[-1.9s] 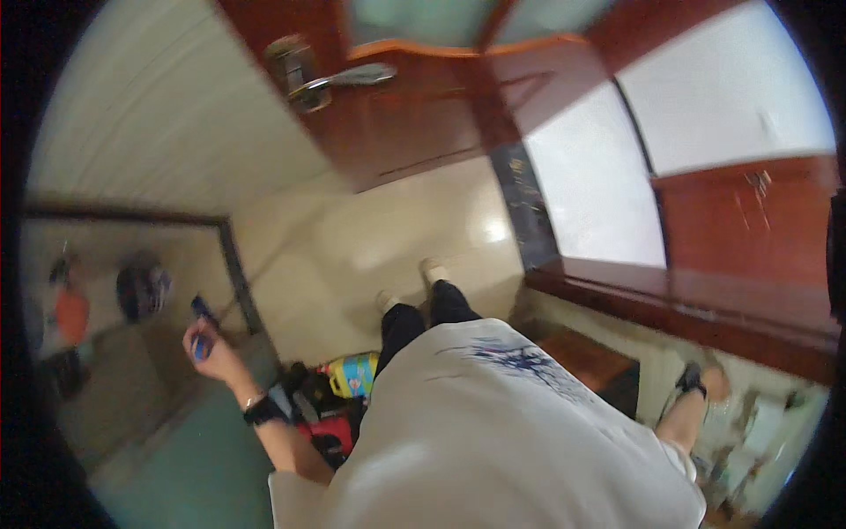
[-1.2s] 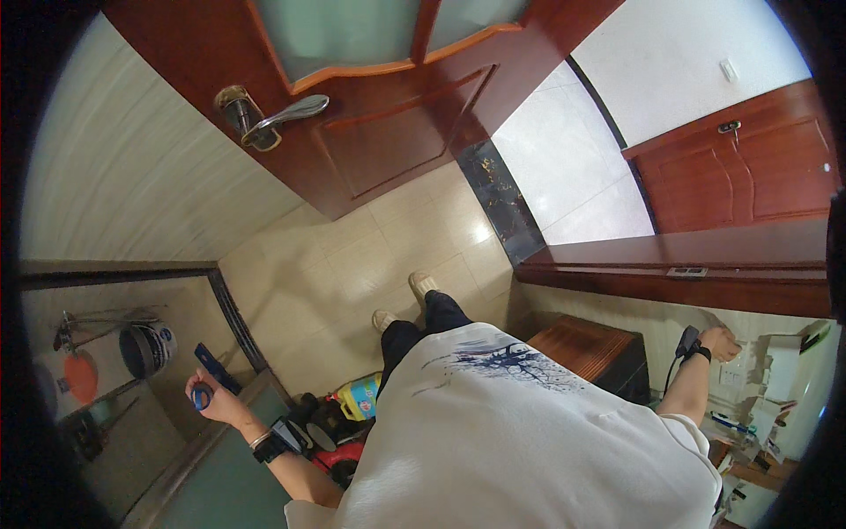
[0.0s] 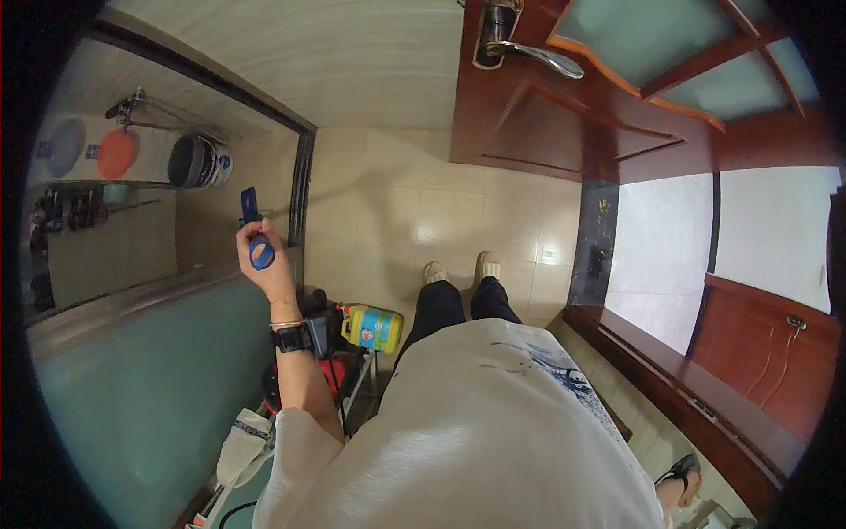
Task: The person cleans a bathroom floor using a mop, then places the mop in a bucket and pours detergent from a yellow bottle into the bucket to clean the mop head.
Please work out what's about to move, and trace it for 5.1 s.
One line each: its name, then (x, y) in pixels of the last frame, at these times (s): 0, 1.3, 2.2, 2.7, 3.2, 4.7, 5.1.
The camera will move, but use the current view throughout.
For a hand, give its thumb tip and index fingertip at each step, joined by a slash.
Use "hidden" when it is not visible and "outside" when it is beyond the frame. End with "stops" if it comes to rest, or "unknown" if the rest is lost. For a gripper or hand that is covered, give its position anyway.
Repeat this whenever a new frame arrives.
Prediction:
blue mop with metal pole: (259, 246) (231, 242) (225, 159) (176, 185) (163, 200) (108, 316) (98, 323)
left hand: (267, 220)/(262, 226) (306, 228)/(295, 220) (275, 136)/(271, 133) (213, 164)/(213, 162) (193, 190)/(193, 183) (104, 319)/(105, 321) (88, 354)/(90, 355)
right hand: (681, 465)/(681, 475) (344, 206)/(336, 236) (226, 77)/(240, 91) (154, 126)/(164, 133) (160, 142)/(170, 146) (83, 273)/(86, 281) (122, 269)/(127, 271)

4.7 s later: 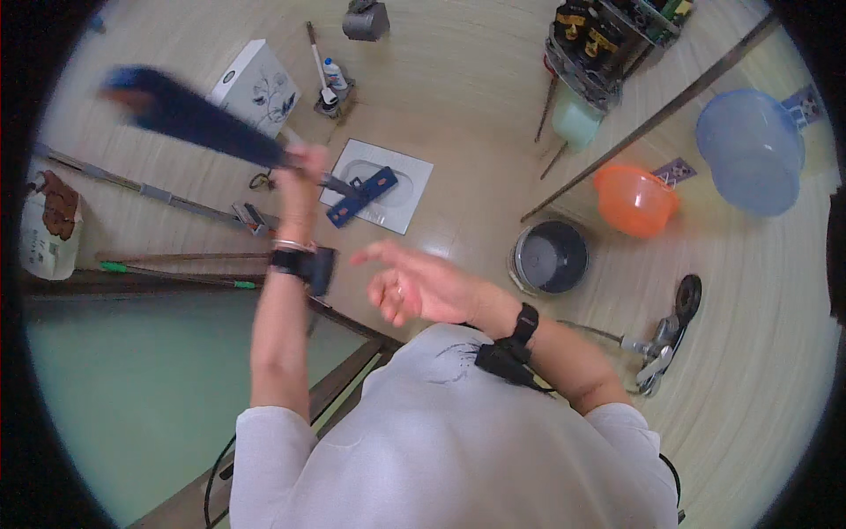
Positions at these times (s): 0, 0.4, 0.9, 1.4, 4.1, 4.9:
blue mop with metal pole: (321, 177) (282, 213) (305, 291) (316, 256) (448, 99) (547, 195)
left hand: (317, 155)/(314, 157) (195, 193)/(192, 216) (194, 300)/(188, 312) (237, 321)/(227, 316) outside (526, 56)/(506, 52)
right hand: (404, 235)/(373, 259) (401, 274)/(394, 288) (329, 271)/(309, 288) (328, 241)/(322, 246) (521, 194)/(516, 196) (539, 204)/(535, 205)

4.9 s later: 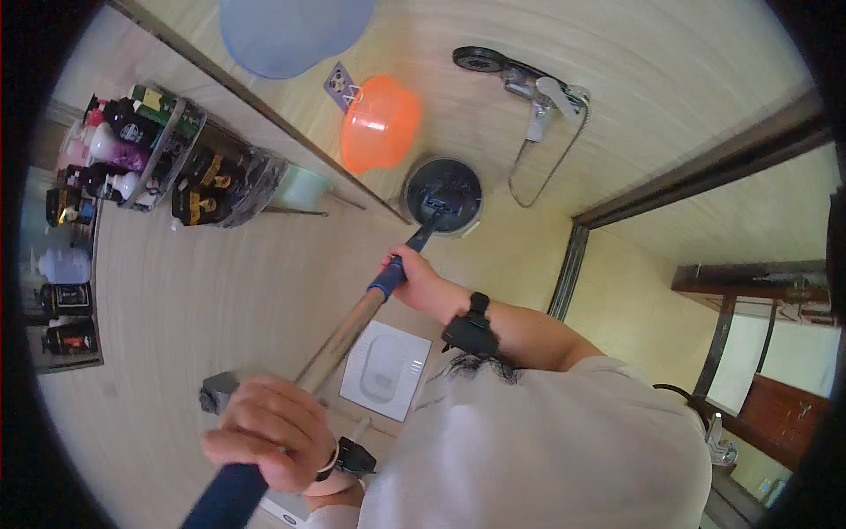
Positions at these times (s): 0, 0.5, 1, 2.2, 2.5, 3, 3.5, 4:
blue mop with metal pole: (383, 284) (394, 253) (393, 294) (457, 351) (467, 331) (434, 328) (450, 314) (419, 313)
left hand: (274, 468)/(266, 445) (221, 395)/(240, 400) (337, 200)/(340, 210) (459, 232)/(461, 239) (467, 256)/(470, 265) (445, 266)/(444, 272) (456, 275)/(459, 284) (423, 269)/(432, 281)
right hand: (393, 250)/(394, 254) (410, 247)/(405, 227) (434, 237)/(429, 222) (452, 247)/(451, 248) (449, 239)/(446, 246) (445, 276)/(435, 257) (440, 243)/(438, 248) (422, 265)/(421, 269)

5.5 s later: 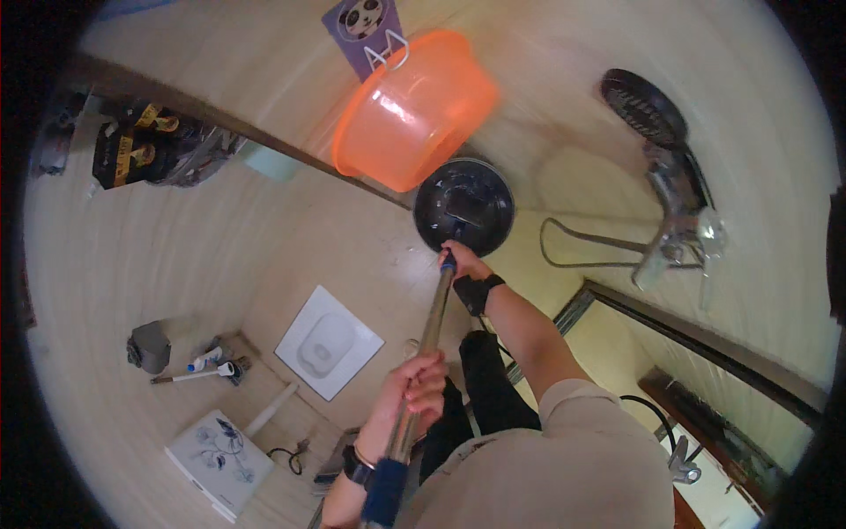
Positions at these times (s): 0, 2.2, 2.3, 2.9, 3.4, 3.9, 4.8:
blue mop with metal pole: (390, 469) (399, 447) (406, 442) (383, 445) (386, 445) (359, 446) (363, 477)
left hand: (432, 357)/(446, 357) (408, 396)/(424, 395) (418, 396)/(434, 393) (410, 394)/(418, 394) (404, 440)/(409, 450) (372, 439)/(373, 452) (357, 454)/(380, 458)
right hand: (441, 245)/(444, 248) (427, 247)/(430, 254) (435, 244)/(438, 251) (413, 315)/(414, 322) (410, 324)/(413, 325) (384, 355)/(384, 360) (428, 245)/(428, 252)

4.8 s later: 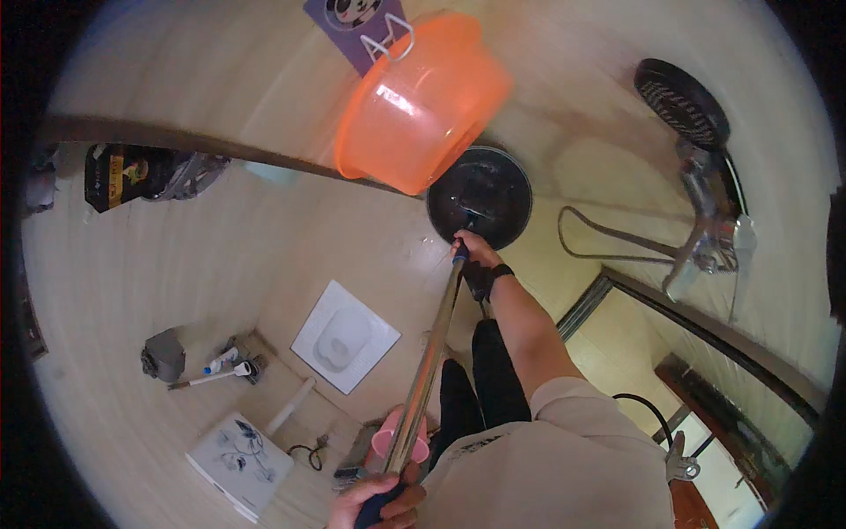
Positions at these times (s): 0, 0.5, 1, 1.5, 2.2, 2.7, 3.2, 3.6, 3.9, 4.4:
blue mop with metal pole: (387, 483) (386, 481) (370, 451) (373, 452) (354, 485) (370, 482) (375, 452) (374, 454) (364, 454) (363, 490)
left hand: (383, 474)/(408, 478) (390, 474)/(403, 481) (383, 463)/(385, 469) (383, 462)/(386, 469) (355, 467)/(366, 477) (379, 475)/(388, 479) (387, 463)/(392, 469) (383, 458)/(387, 468) (371, 458)/(376, 470) (358, 475)/(374, 476)
right hand: (455, 232)/(456, 240) (452, 256)/(452, 261) (411, 334)/(414, 339) (402, 357)/(403, 364) (447, 245)/(448, 249) (445, 263)/(446, 268) (413, 341)/(414, 346) (398, 368)/(399, 375) (418, 308)/(419, 314) (452, 242)/(454, 245)

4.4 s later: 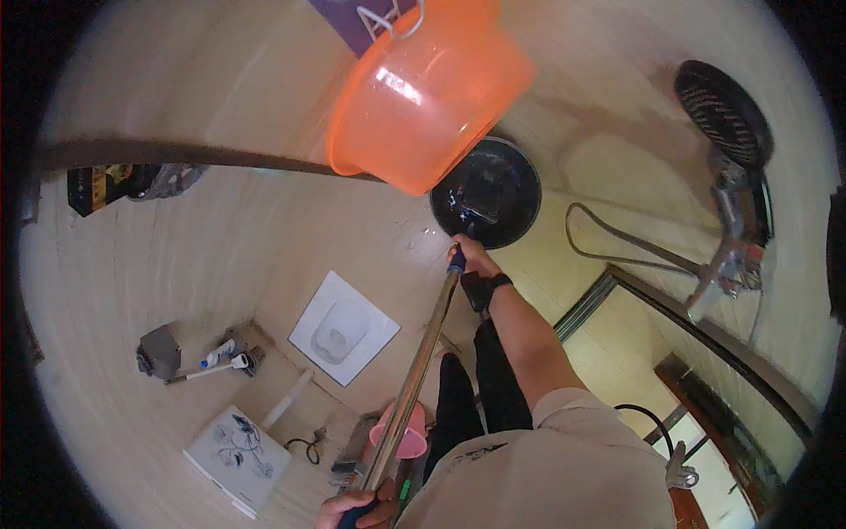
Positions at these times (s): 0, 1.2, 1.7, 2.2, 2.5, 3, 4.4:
blue mop with metal pole: (362, 503) (376, 454) (360, 458) (358, 474) (362, 507) (374, 505) (344, 446)
left hand: (357, 494)/(374, 495) (389, 475)/(392, 483) (367, 467)/(372, 478) (367, 480)/(374, 488) (369, 494)/(383, 495) (383, 493)/(392, 498) (332, 456)/(363, 450)
right hand: (452, 239)/(453, 241) (410, 356)/(411, 364) (392, 366)/(393, 371) (436, 270)/(436, 276) (450, 242)/(449, 247) (452, 246)/(454, 252) (379, 374)/(377, 379)

